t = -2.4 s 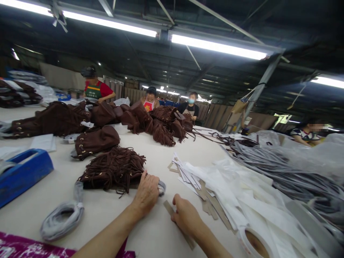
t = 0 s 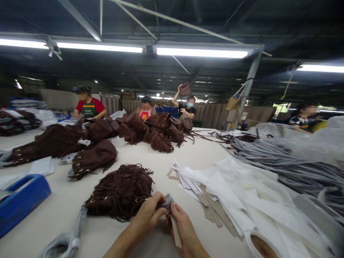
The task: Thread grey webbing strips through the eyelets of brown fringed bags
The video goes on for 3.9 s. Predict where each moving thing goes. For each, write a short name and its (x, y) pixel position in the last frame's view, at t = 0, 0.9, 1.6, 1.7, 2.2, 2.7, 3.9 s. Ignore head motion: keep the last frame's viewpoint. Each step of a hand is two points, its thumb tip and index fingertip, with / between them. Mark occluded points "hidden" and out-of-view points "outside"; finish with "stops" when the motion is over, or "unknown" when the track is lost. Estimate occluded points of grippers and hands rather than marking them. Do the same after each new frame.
small coiled grey strap: (167, 205) (163, 203) (160, 203) (160, 203) (159, 201) (161, 208) (165, 207)
tan cardboard strip: (175, 228) (165, 206) (167, 209) (167, 210) (158, 194) (161, 199) (165, 206)
left hand: (162, 211)/(164, 208) (160, 210)/(164, 203) (159, 207)/(165, 199) (159, 207)/(165, 198) (160, 206)/(165, 199) (159, 210)/(165, 210) (162, 205)/(162, 211)
right hand: (171, 202)/(166, 203) (165, 205)/(171, 203) (169, 219)/(169, 204) (170, 227)/(168, 206) (167, 206)/(161, 209) (163, 205)/(164, 209) (170, 202)/(167, 206)

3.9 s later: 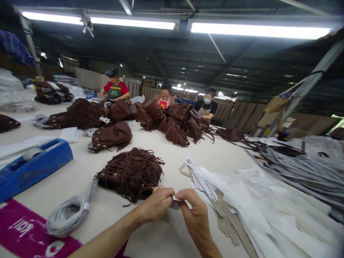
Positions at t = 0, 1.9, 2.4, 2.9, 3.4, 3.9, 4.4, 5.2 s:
small coiled grey strap: (175, 203) hidden hidden (185, 187) (182, 193) (182, 192) (182, 195) (188, 206)
right hand: (181, 199)/(177, 202) outside outside outside (187, 201)/(189, 213) (183, 196)/(185, 210) (182, 199)/(187, 201) (192, 215)/(193, 222)

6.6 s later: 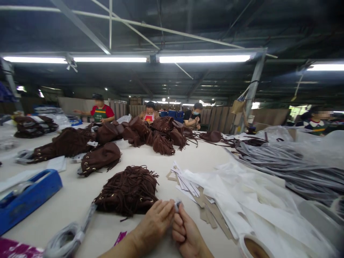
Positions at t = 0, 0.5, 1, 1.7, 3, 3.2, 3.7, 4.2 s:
brown fringed bag: (128, 191) (133, 194) (136, 193) (138, 192) (132, 189) (134, 197) (132, 196) (133, 194)
small coiled grey strap: (177, 206) (180, 221) stops
left hand: (170, 221)/(178, 211) (99, 211)/(111, 204) (109, 210)/(127, 189) (111, 196)/(124, 187) (126, 206)/(129, 211) (130, 206)/(129, 220) (130, 221)/(128, 226) (128, 218)/(124, 221)

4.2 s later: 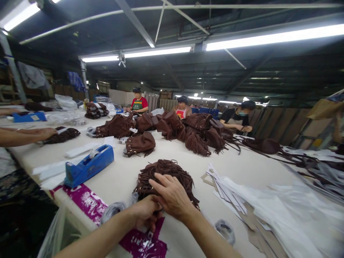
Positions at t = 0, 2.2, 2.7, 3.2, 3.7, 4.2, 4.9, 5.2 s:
brown fringed bag: (167, 183) (169, 194) (167, 192) (167, 189) (167, 186) (168, 193) stops
white wrapping sheet: hidden hidden hidden (161, 228) (157, 212) (158, 228) (155, 226) (157, 224)
left hand: (166, 205)/(162, 206) (160, 209)/(159, 212) (159, 208)/(159, 211) unknown

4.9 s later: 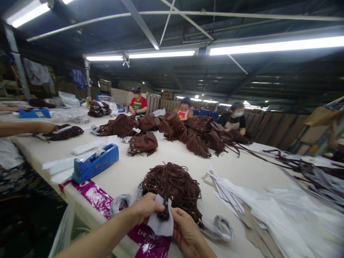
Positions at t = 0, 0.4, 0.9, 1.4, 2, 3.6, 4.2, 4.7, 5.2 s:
white wrapping sheet: (161, 219) (163, 217) (166, 218) (166, 220) (164, 219) hidden hidden (163, 207) (165, 212)
left hand: (166, 212)/(166, 210) (164, 212)/(165, 212) (172, 208)/(165, 211) (171, 211)/(165, 211) (173, 207)/(166, 210) unknown
right hand: (168, 209)/(168, 213) (166, 205)/(170, 216) (167, 205)/(170, 216) (173, 211)/(172, 214) (168, 213)/(167, 214) outside unknown

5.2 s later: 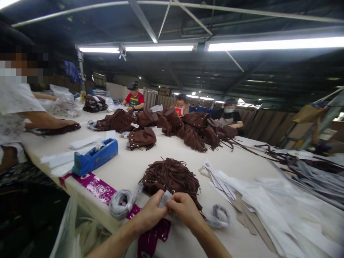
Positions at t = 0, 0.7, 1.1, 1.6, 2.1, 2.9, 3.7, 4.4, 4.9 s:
white wrapping sheet: (166, 199) (167, 200) (165, 203) (165, 204) (163, 208) (166, 211) (162, 211) (183, 177) (183, 177)
left hand: (169, 208)/(169, 203) (171, 198)/(167, 201) (171, 200)/(169, 202) (170, 206)/(171, 201) (168, 203)/(165, 200) (155, 198)/(174, 193) (169, 202)/(166, 204) (153, 175)/(161, 172) (149, 173)/(157, 170)
right hand: (170, 203)/(170, 209) (171, 212)/(174, 213) (168, 209)/(169, 207) (167, 207)/(168, 210) (161, 200)/(160, 208) (217, 227)/(213, 231) (184, 199)/(181, 196) (197, 190)/(190, 172) (202, 192)/(192, 173)

